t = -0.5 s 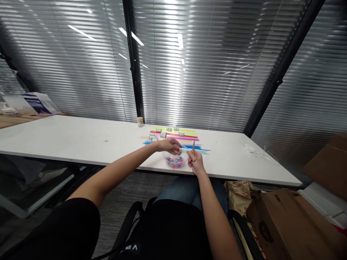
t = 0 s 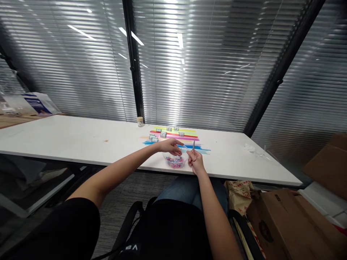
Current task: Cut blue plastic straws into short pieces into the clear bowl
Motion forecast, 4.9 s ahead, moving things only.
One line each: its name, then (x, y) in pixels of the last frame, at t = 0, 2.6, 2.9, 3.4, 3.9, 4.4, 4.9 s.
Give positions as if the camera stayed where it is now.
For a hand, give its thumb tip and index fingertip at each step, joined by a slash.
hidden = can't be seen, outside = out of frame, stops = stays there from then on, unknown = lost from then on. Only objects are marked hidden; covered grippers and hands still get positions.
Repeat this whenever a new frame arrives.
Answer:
left hand: (182, 153)/(185, 146) (183, 160)/(181, 157) (182, 160)/(182, 157) (181, 165)/(182, 163) (181, 161)/(181, 159) (181, 158)/(179, 157) (180, 158)/(179, 157)

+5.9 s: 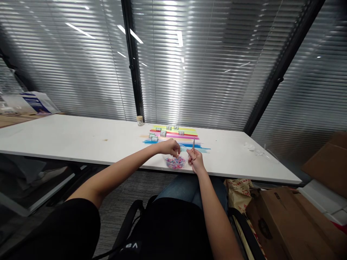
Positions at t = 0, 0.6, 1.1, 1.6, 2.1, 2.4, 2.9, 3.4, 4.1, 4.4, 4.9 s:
rose-gold scissors: (194, 150) (193, 150) (193, 150) (193, 150) (192, 149) (193, 150) (195, 151) (193, 149) (202, 138) (199, 133) (200, 135)
left hand: (179, 160)/(178, 156) (178, 161)/(182, 154) (180, 155)/(178, 154) (178, 155)/(183, 153) (179, 153)/(184, 150) (179, 154)/(183, 152) (181, 153)/(179, 154) (178, 146)/(177, 147) (163, 127)/(162, 128) (166, 131)/(165, 131) (165, 134)/(167, 132)

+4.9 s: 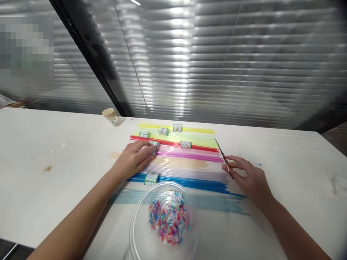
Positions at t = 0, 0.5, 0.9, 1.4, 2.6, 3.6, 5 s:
rose-gold scissors: (224, 158) (225, 171) (231, 181) (236, 169) (252, 157) (311, 155) (253, 156)
single blue plastic straw: hidden hidden hidden hidden (204, 179) (237, 151) (141, 211)
clear plastic bowl of straw pieces: (165, 222) (165, 222) (165, 222) (165, 222) (165, 222) (165, 222) (188, 206)
left hand: (151, 157)/(156, 149) (153, 187)/(162, 179) (159, 182)/(165, 179) (155, 173)/(160, 174) (154, 169)/(160, 165) (153, 189)/(145, 190) outside/(131, 248)
right hand: (226, 168)/(224, 160) (229, 180)/(228, 169) (237, 189)/(247, 187) (238, 178)/(258, 182) (246, 162)/(267, 173) (303, 156)/(322, 167) (245, 157)/(266, 176)

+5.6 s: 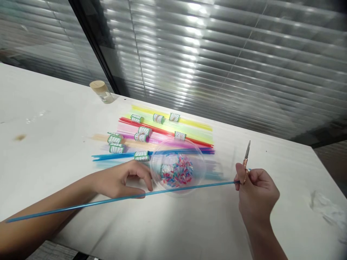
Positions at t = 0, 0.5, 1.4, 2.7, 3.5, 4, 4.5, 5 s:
rose-gold scissors: (245, 162) (243, 161) (215, 185) (197, 194) (196, 194) (194, 194) (191, 195) (192, 196)
single blue plastic straw: (126, 198) (126, 190) (111, 163) (102, 190) (101, 196) (100, 199) (100, 202) (100, 202)
right hand: (236, 164)/(252, 185) (234, 162)/(249, 184) (218, 202)/(222, 200) (199, 208)/(212, 210) (197, 208)/(209, 211) (195, 205)/(210, 211) (192, 204)/(208, 212) (190, 207)/(209, 212)

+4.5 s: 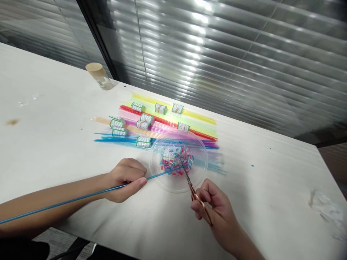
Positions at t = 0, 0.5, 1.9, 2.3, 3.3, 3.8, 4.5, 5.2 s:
rose-gold scissors: (192, 188) (193, 189) (189, 192) (188, 193) (188, 194) (181, 203) (190, 195) (182, 197)
single blue plastic straw: (98, 193) (97, 193) (95, 197) (93, 202) (92, 202) (92, 203) (91, 202) (90, 205)
left hand: (144, 179)/(128, 190) (144, 180)/(128, 192) (147, 179)/(134, 196) (151, 183)/(136, 199) (149, 180)/(138, 201) (151, 183)/(141, 202) (151, 180)/(141, 197) (153, 186)/(141, 199)
right hand: (193, 198)/(209, 206) (192, 202)/(210, 206) (192, 213)/(205, 210) (185, 212)/(204, 211) (186, 213)/(204, 211) (177, 225)/(197, 221) (186, 210)/(203, 212) (179, 214)/(198, 217)

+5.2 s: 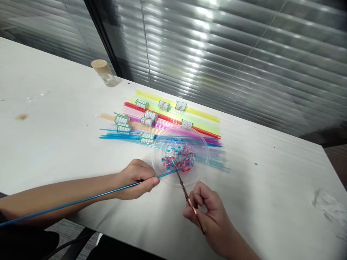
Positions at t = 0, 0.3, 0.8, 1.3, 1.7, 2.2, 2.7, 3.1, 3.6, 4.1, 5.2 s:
rose-gold scissors: (185, 192) (191, 189) (185, 193) (192, 188) (186, 194) (194, 188) (194, 187) (200, 185) (197, 187) (202, 193) (193, 195)
single blue plastic straw: (98, 196) (96, 193) (98, 196) (97, 192) (98, 196) (97, 187) (97, 187) (97, 188) (99, 188) (106, 188) (105, 192)
left hand: (157, 181)/(146, 192) (149, 188)/(140, 190) (154, 179)/(144, 192) (151, 176)/(143, 189) (152, 180)/(147, 191) (147, 170)/(138, 186) (148, 173)/(140, 189) (147, 170)/(142, 187) (146, 169)/(144, 186) (145, 175)/(147, 187) (151, 180)/(149, 192)
right hand: (183, 207)/(201, 211) (189, 197)/(208, 205) (180, 211)/(203, 211) (190, 201)/(210, 206) (182, 210)/(204, 212) (193, 195)/(209, 208) (193, 195)/(209, 207) (192, 195)/(203, 195) (195, 203)/(188, 196) (201, 218)/(195, 217) (182, 206)/(193, 218)

